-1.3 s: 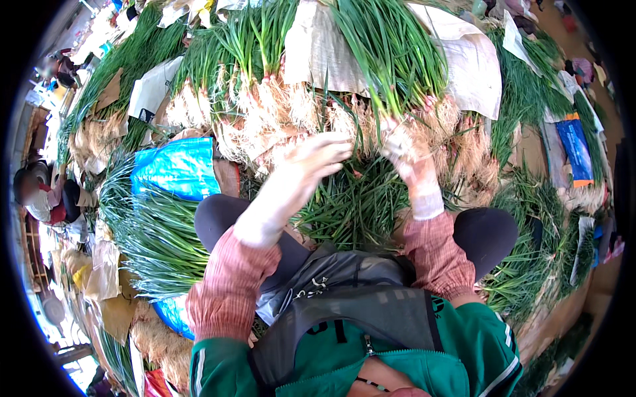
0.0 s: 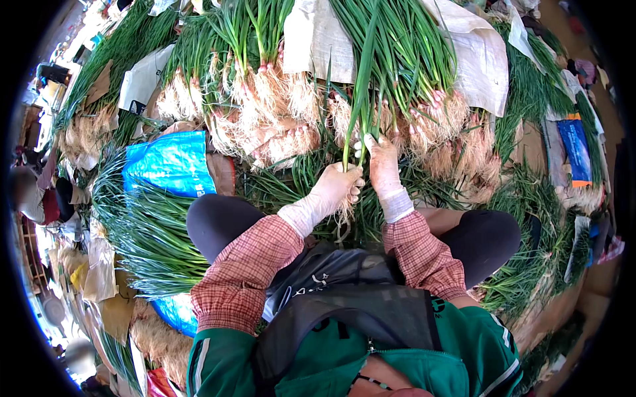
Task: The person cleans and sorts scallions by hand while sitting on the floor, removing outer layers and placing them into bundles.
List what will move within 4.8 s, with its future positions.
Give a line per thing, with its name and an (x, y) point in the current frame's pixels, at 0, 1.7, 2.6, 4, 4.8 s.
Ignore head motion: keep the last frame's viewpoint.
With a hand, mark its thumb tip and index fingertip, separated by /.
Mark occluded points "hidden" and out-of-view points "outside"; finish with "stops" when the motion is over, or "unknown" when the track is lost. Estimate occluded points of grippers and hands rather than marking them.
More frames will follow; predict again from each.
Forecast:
bunch of scallions: (360, 109) (343, 108) (348, 104) (325, 83) (348, 100)
left hand: (358, 167)/(359, 173) (360, 149)/(363, 151) (361, 145)/(358, 141) (354, 122)/(351, 122) (368, 148)/(371, 145)
right hand: (365, 135)/(360, 133) (362, 154)/(363, 155) (396, 127)/(388, 126) (400, 107)/(400, 103) (381, 126)/(370, 123)

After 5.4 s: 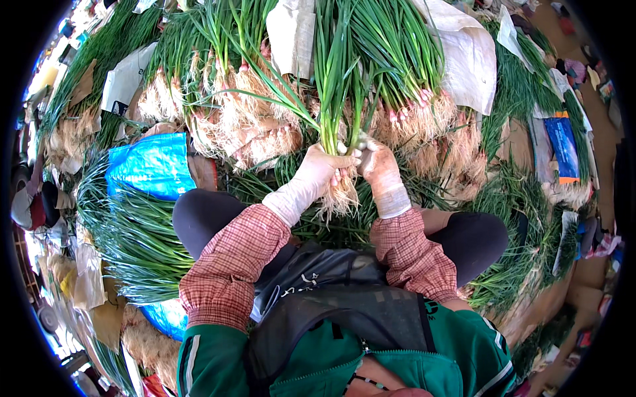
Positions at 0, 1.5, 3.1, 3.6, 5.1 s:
bunch of scallions: (333, 104) (335, 98) (330, 98) (334, 96) (379, 105)
left hand: (356, 160)/(353, 153) (337, 129)/(343, 144) (352, 138)/(356, 133) (351, 150)/(352, 152) (391, 174)/(388, 177)
right hand: (368, 133)/(361, 128) (360, 103)/(357, 107) (387, 125)/(387, 127) (356, 130)/(350, 133) (392, 160)/(370, 151)

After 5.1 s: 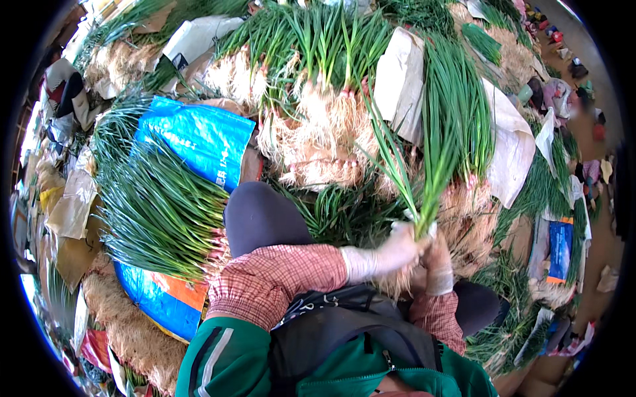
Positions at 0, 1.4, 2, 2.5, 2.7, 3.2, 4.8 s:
bunch of scallions: (434, 174) (414, 145) (404, 149) (396, 142) (399, 144) (402, 149) (396, 136)
left hand: (426, 233)/(421, 235) (418, 191)/(418, 189) (406, 188)/(410, 190) (396, 185)/(396, 187) (392, 193)/(389, 189) (395, 192)/(394, 191) (397, 186)/(395, 187)
right hand: (427, 222)/(409, 208) (424, 194)/(424, 192) (416, 182)/(413, 172) (406, 176)/(399, 177) (411, 172)/(407, 174) (378, 213)/(376, 212) (412, 215)/(409, 214)

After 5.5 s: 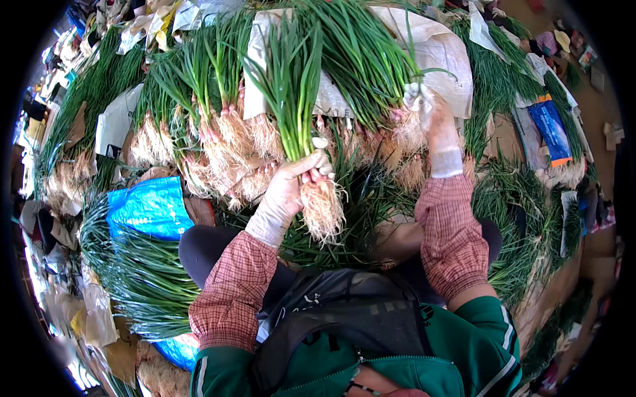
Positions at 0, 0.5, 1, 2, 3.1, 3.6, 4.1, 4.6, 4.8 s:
bunch of scallions: (295, 119) (313, 123) (306, 127) (309, 128) (326, 129) (318, 125) (321, 126) (321, 130) (309, 122)
left hand: (316, 155)/(327, 146) (339, 174)/(337, 172) (332, 171)/(333, 176) (332, 164)/(338, 163) (347, 181)/(346, 178) (339, 168)/(347, 160) (340, 175)/(343, 172) (339, 173)/(340, 169) (324, 165)/(327, 159)
right hand: (415, 91)/(403, 96) (350, 127)/(346, 125) (369, 130)/(361, 123) (394, 148)/(391, 148) (337, 174)/(332, 176) (365, 160)/(367, 164) (344, 152)/(333, 155) (367, 125)/(357, 123) (367, 132)/(370, 133)

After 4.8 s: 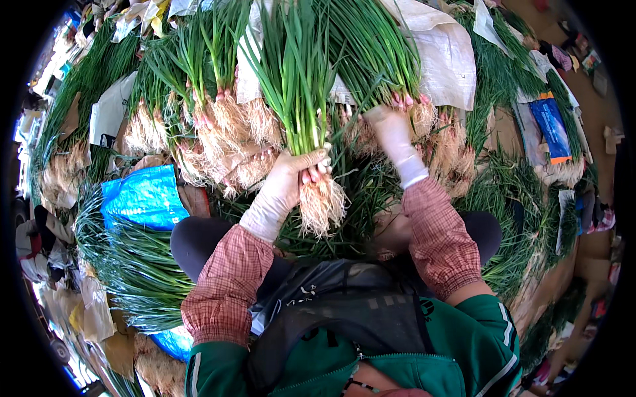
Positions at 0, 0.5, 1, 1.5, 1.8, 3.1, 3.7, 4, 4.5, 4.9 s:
bunch of scallions: (301, 111) (296, 115) (299, 117) (313, 120) (306, 121) (293, 117) (309, 121) (312, 122) (305, 121) (300, 120)
thin single scallion: hidden hidden hidden hidden (357, 132) hidden hidden hidden hidden (357, 115)
left hand: (317, 155)/(320, 149) (312, 145)/(320, 143) (323, 147)/(330, 145) (338, 165)/(334, 177) (327, 161)/(327, 167) (318, 156)/(324, 147) (332, 168)/(337, 160) (335, 177)/(336, 173) (323, 168)/(329, 161) (324, 157)/(330, 157)
right hand: (361, 120)/(364, 122) (350, 213)/(351, 211) (383, 113)/(383, 110) (341, 149)/(339, 147) (336, 191)/(339, 191) (377, 106)/(381, 104) (343, 137)/(328, 142) (354, 133)/(349, 137) (333, 166)/(338, 167) (359, 122)/(356, 123)

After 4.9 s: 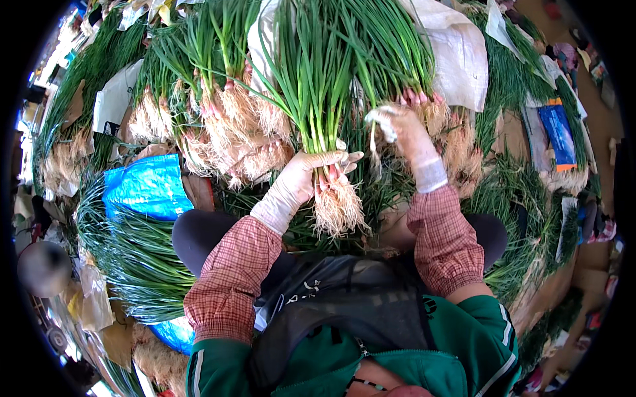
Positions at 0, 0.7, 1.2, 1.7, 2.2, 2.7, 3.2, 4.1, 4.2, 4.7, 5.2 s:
bunch of scallions: (315, 111) (297, 75) (325, 95) (336, 106) (332, 106) (316, 109) (294, 105) (313, 117) (313, 118) (309, 111) (298, 106)
left hand: (338, 150)/(344, 150) (325, 120)/(331, 86) (348, 136)/(353, 133) (348, 145)/(358, 140) (352, 161)/(352, 160) (319, 154)/(328, 145) (306, 148)/(323, 118) (329, 165)/(335, 148) (330, 166)/(335, 148) (310, 157)/(318, 140) (277, 148)/(292, 132)
right hand: (374, 116)/(371, 117) (521, 233)/(522, 228) (436, 91)/(438, 100) (368, 166)/(360, 180) (355, 135)/(344, 132) (376, 167)/(374, 161) (421, 105)/(409, 103) (352, 131)/(344, 132) (352, 130)/(345, 131) (352, 138)/(343, 132) (366, 134)/(358, 136)

